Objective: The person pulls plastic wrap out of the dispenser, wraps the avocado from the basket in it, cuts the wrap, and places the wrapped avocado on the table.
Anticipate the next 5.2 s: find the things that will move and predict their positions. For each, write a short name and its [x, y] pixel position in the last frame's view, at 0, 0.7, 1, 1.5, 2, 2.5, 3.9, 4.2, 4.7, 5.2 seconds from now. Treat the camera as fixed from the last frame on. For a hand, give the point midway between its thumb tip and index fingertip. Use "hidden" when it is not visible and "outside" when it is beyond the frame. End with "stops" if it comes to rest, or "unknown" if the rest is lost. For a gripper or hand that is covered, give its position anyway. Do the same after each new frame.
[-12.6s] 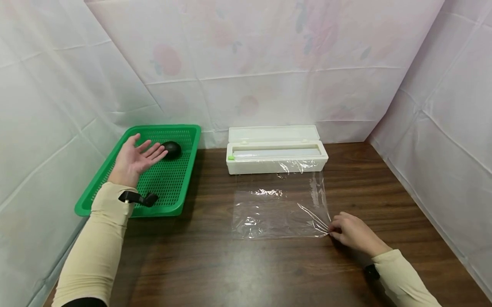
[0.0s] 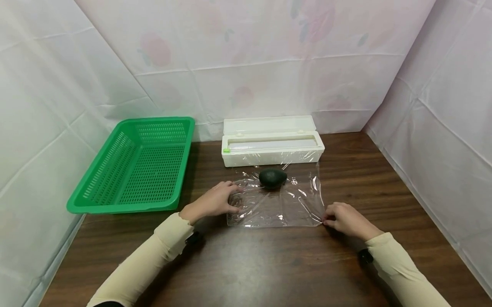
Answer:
clear plastic wrap sheet: hidden [278, 196] [278, 195] [278, 194] [277, 193] [276, 190] [277, 179] [276, 177] stops
left hand: [236, 202] [227, 225] [225, 223] [223, 224] [224, 224] [223, 218] [223, 191] [224, 185] [224, 176] [223, 168]

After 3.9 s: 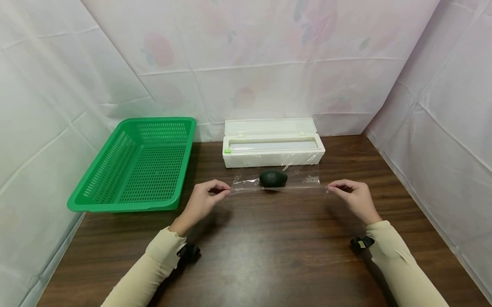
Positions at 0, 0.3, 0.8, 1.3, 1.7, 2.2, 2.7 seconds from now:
left hand: [223, 192] [224, 186] [224, 177] [224, 169] [224, 163] [223, 160] [224, 156]
right hand: [324, 188] [324, 181] [322, 171] [320, 166] [319, 162] [314, 160] [312, 159]

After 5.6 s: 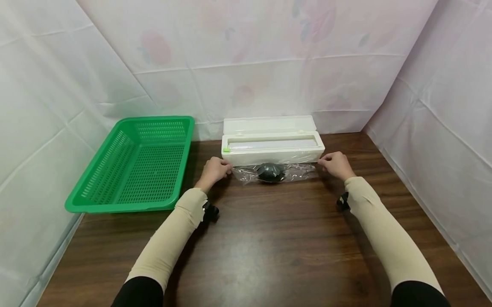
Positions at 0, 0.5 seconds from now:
left hand: [225, 166] [238, 159]
right hand: [314, 164] [299, 161]

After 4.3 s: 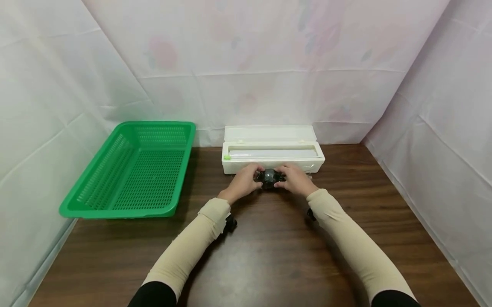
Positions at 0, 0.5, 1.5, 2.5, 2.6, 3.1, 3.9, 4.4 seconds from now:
left hand: [258, 177] [263, 175] [259, 172] [242, 160] [241, 160] [230, 157] [221, 156] [222, 156]

